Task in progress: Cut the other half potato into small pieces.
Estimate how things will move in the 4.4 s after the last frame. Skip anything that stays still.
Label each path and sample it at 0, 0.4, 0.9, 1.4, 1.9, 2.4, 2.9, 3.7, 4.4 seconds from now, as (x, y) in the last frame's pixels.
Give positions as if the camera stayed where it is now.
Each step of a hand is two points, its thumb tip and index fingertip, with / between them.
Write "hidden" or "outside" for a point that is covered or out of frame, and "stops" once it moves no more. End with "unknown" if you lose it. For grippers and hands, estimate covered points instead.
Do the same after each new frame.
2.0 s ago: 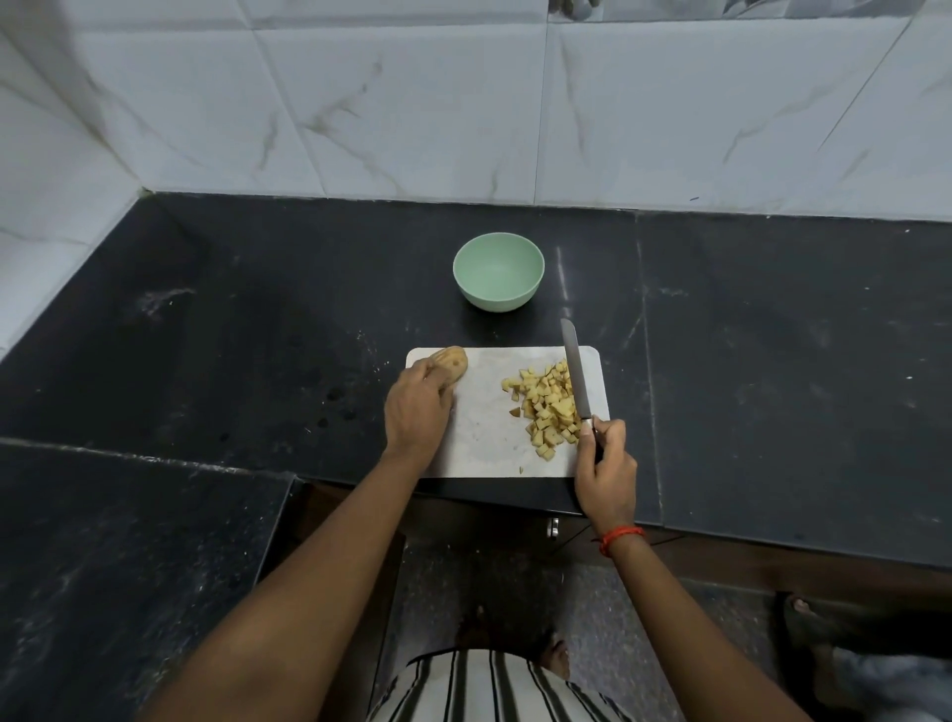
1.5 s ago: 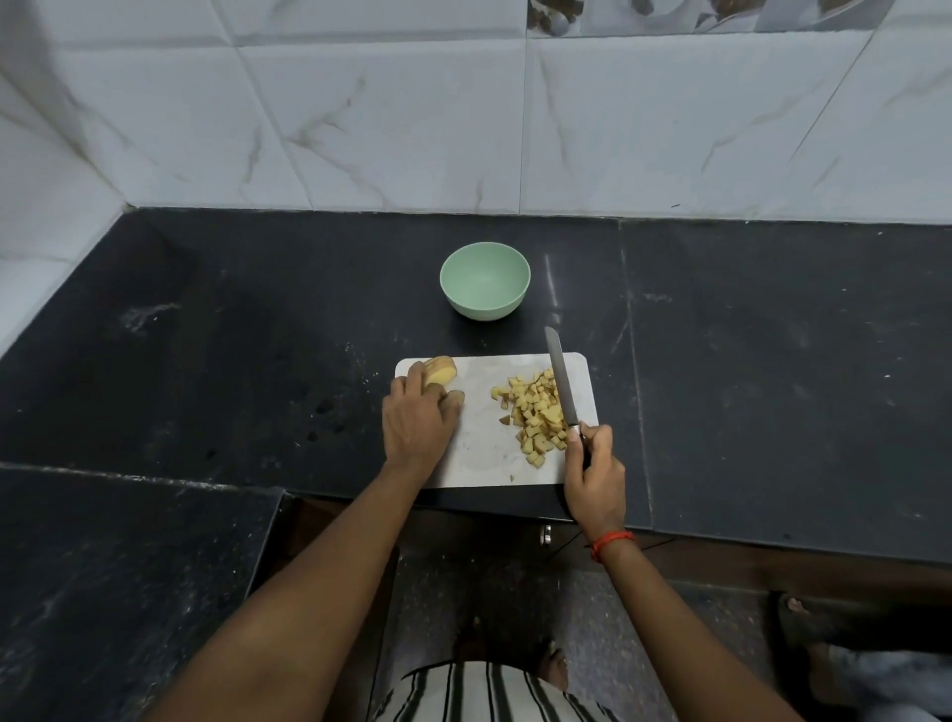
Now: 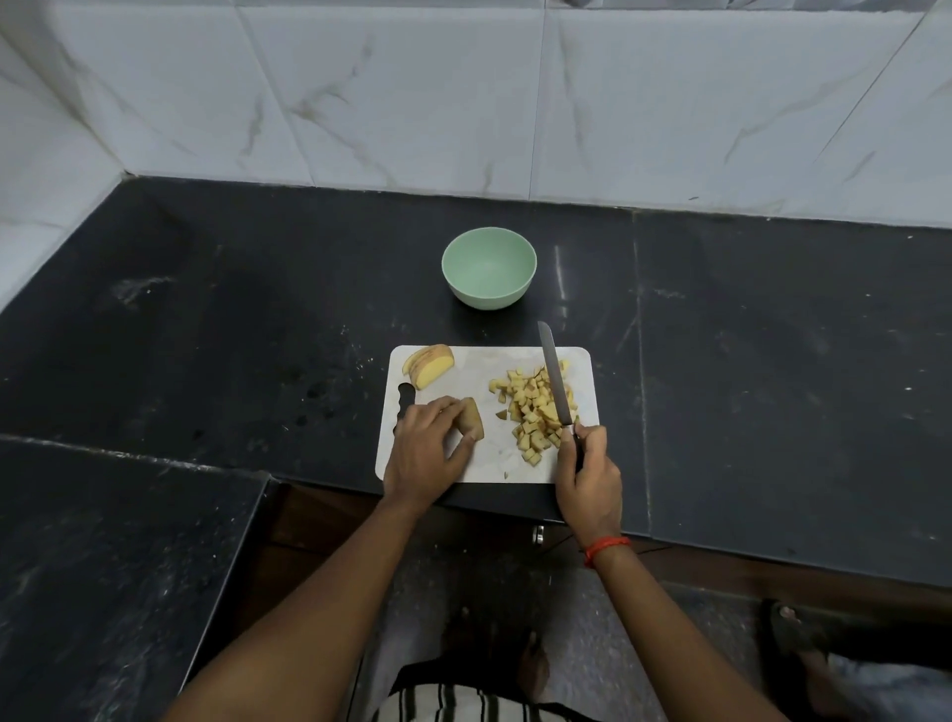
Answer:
kitchen knife: (558, 387) (490, 405) (475, 408) (474, 409) (475, 409) (477, 412) (475, 407) (488, 435) (466, 407)
left hand: (470, 433)/(460, 403) (472, 430)/(465, 405) (467, 426)/(463, 413) (465, 425)/(462, 421) (464, 424)/(463, 425) (467, 424)/(465, 425) (465, 423)/(463, 428) (464, 425)/(460, 428) (457, 425)/(457, 433)
right hand: (568, 436)/(571, 444) (501, 445)/(505, 454) (488, 444)/(494, 447) (487, 453)/(492, 439) (489, 459)/(490, 438) (487, 456)/(490, 454) (487, 457)/(485, 436) (496, 480)/(501, 491) (477, 453)/(472, 426)

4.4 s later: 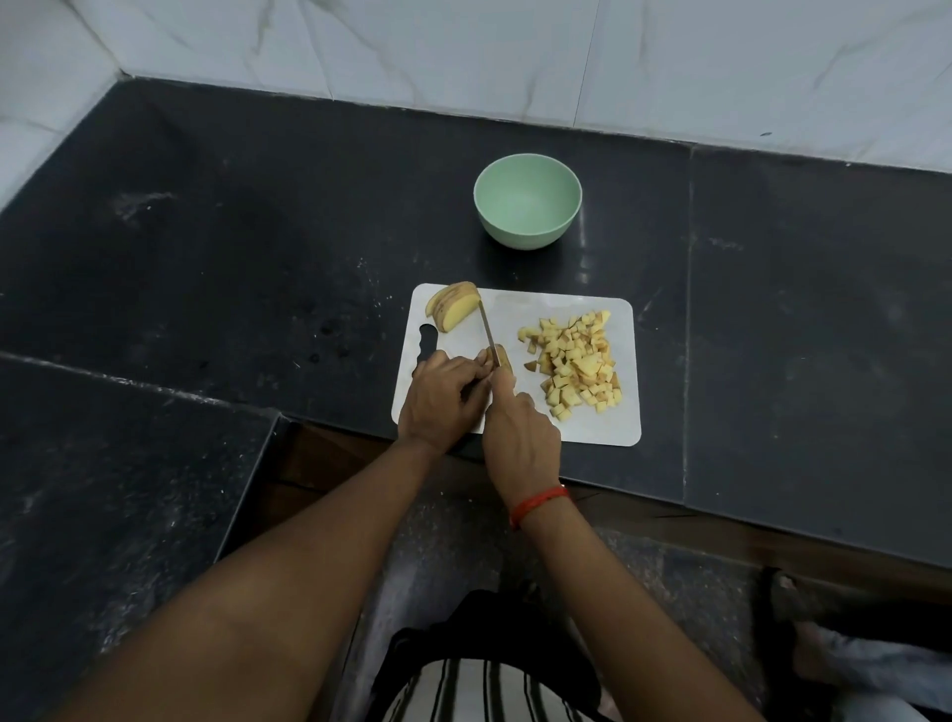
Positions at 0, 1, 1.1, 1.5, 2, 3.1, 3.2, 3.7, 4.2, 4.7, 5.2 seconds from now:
kitchen knife: (494, 354) (553, 373) (572, 336) (569, 335) (570, 333) (531, 376) (527, 375) (528, 378) (519, 366) (542, 414) (521, 378)
left hand: (482, 373)/(481, 382) (484, 371)/(485, 359) (473, 374)/(487, 347) (473, 370)/(516, 354) (496, 366)/(489, 350) (510, 370)/(502, 358) (508, 370)/(501, 359) (507, 371)/(501, 361) (506, 371)/(504, 358) (504, 375)/(495, 366) (499, 374)/(495, 369)
right hand: (504, 404)/(499, 375) (560, 429)/(563, 437) (578, 394)/(581, 396) (576, 385)/(580, 398) (575, 386)/(581, 396) (548, 412)/(551, 425) (545, 412)/(548, 422) (542, 420)/(544, 411) (533, 414)/(530, 406) (561, 473)/(564, 467) (536, 424)/(537, 425)

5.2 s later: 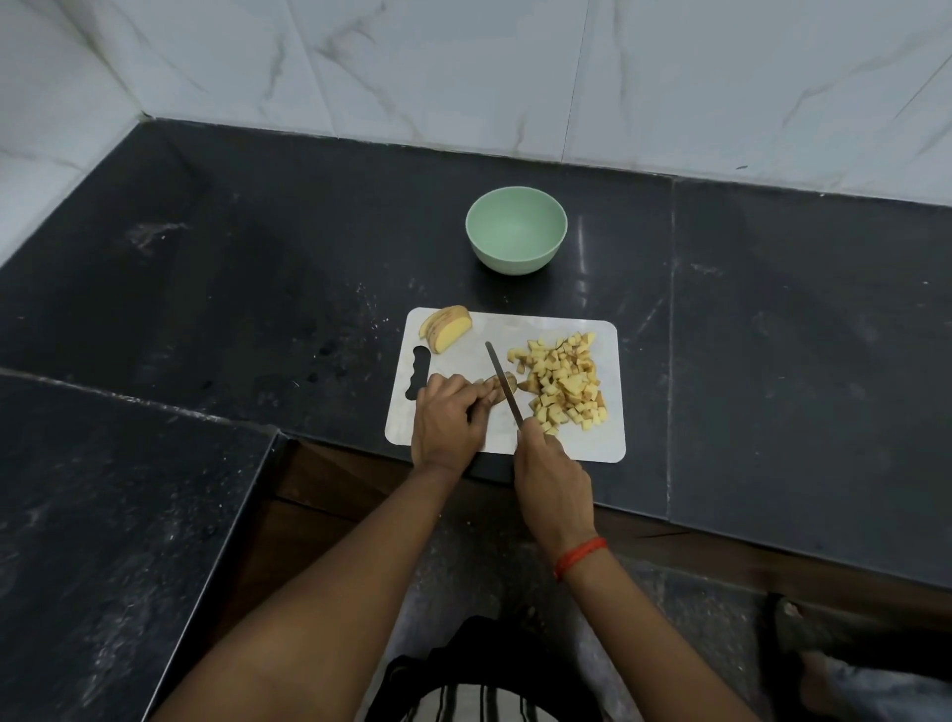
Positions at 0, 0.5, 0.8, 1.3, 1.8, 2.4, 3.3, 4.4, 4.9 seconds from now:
kitchen knife: (509, 396) (503, 390) (504, 396) (523, 412) (511, 411) (514, 433) (500, 403) (501, 408) (491, 396)
right hand: (523, 441)/(524, 442) (519, 446)/(519, 433) (527, 464)/(522, 437) (541, 464)/(543, 462) (530, 460)/(529, 450) (532, 520)/(534, 485) (520, 463)/(519, 445) (516, 462)/(519, 449) (511, 474)/(505, 443)

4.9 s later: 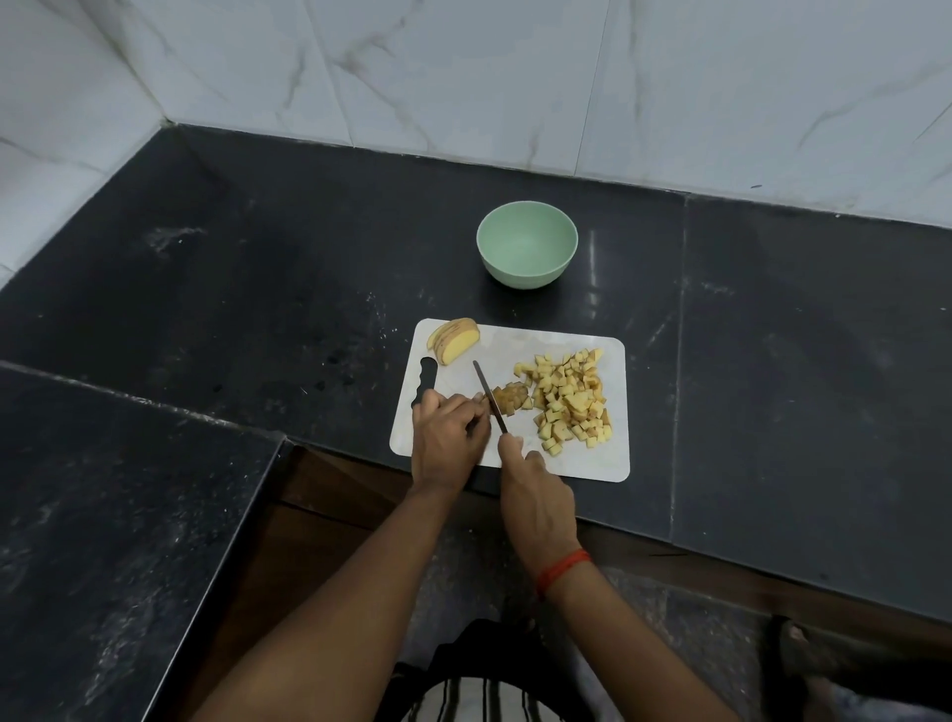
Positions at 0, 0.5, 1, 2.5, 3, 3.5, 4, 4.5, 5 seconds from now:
kitchen knife: (495, 411) (524, 420) (583, 375) (583, 377) (584, 376) (592, 375) (617, 373) (609, 373) (605, 373)
brown-skinned potato end piece: (506, 399) (503, 400) (514, 396) (517, 412) (536, 405) hidden hidden hidden hidden
left hand: (483, 409)/(482, 417) (483, 407)/(482, 407) (528, 415)/(519, 376) (514, 443)/(518, 424) (540, 383)/(546, 371) (519, 384)/(532, 356) (503, 463)/(518, 458) (469, 348)/(473, 333) (444, 353)/(447, 328)
right hand: (513, 490)/(509, 459) (533, 465)/(540, 475) (586, 425)/(590, 437) (585, 425)/(590, 436) (585, 425)/(592, 437) (594, 422)/(596, 433) (614, 419)/(610, 429) (609, 417)/(607, 430) (603, 421)/(602, 429)

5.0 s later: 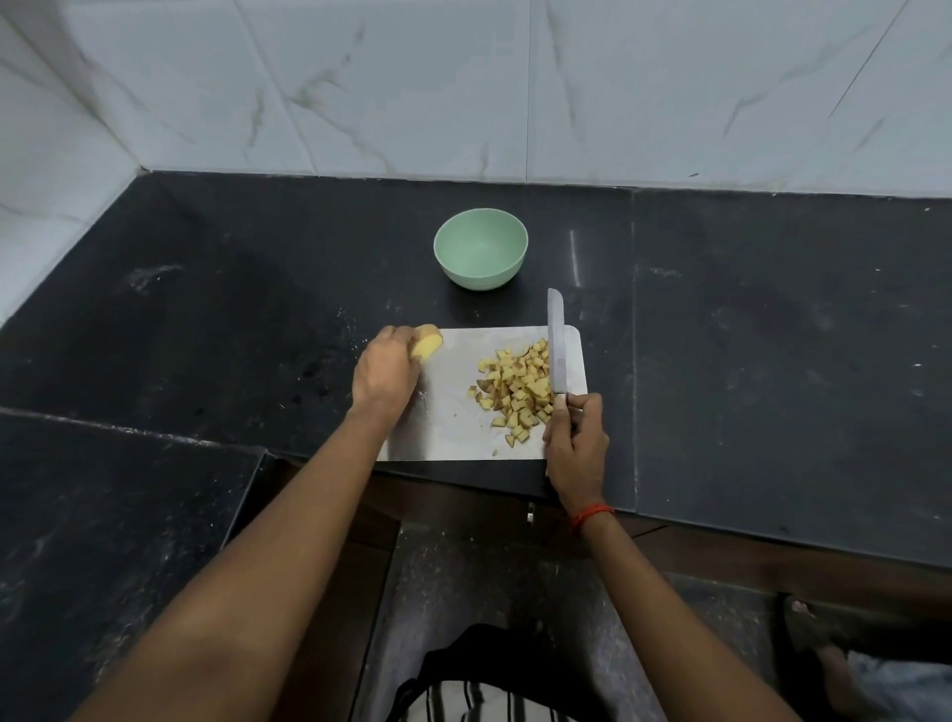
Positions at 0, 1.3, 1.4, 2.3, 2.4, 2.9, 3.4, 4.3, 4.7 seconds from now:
kitchen knife: (558, 357) (553, 357) (553, 357) (552, 357) (551, 356) (550, 358) (501, 375) (462, 396) (463, 404)
yellow potato slice: (425, 345) (436, 349) (435, 349) (454, 409) (452, 410) (454, 407) (457, 400) stops
left hand: (411, 356)/(411, 332) (434, 361)/(420, 338) (440, 362)/(420, 338) (453, 409)/(441, 400) (454, 407)/(438, 389) (458, 432)/(463, 387) (465, 419)/(449, 387) (460, 416)/(451, 395) (456, 416)/(449, 398)
right hand: (561, 402)/(561, 410) (558, 403)/(559, 410) (558, 403)/(559, 410) (556, 401)/(558, 411) (555, 402)/(557, 411) (555, 402)/(556, 408) (511, 414)/(514, 421) (477, 432)/(474, 408) (481, 447)/(473, 419)

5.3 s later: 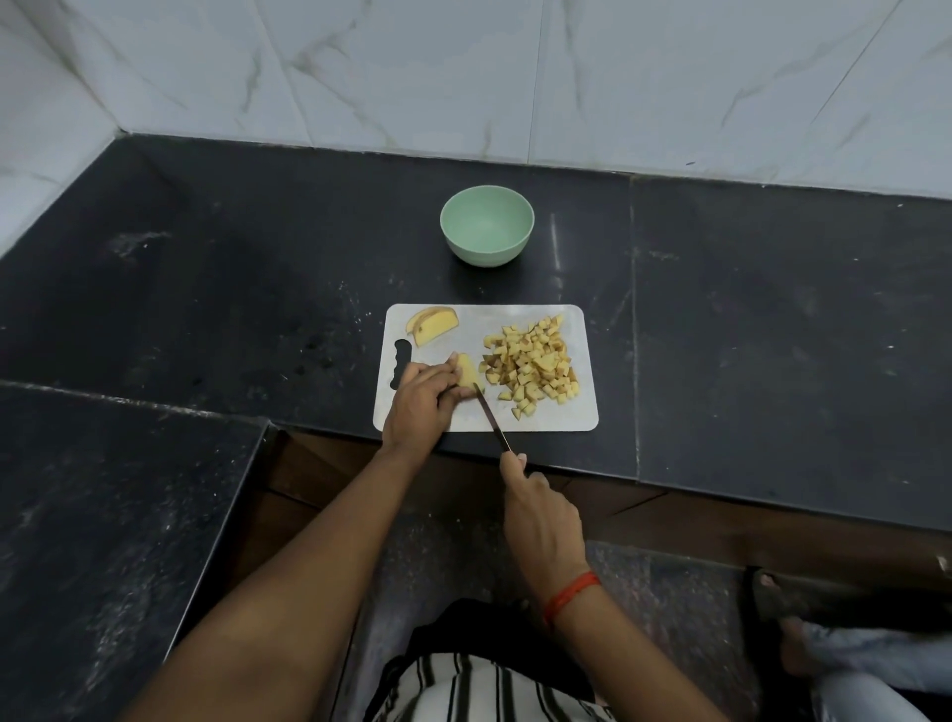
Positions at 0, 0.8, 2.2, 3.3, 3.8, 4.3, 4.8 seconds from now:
kitchen knife: (494, 424) (467, 375) (509, 431) (554, 333) (483, 358) (483, 368) (479, 367)
right hand: (523, 483)/(516, 452) (484, 413)/(479, 388) (525, 477)/(532, 489) (562, 376)/(562, 384) (502, 397)/(506, 408) (497, 403)/(498, 398) (497, 409)/(494, 392)

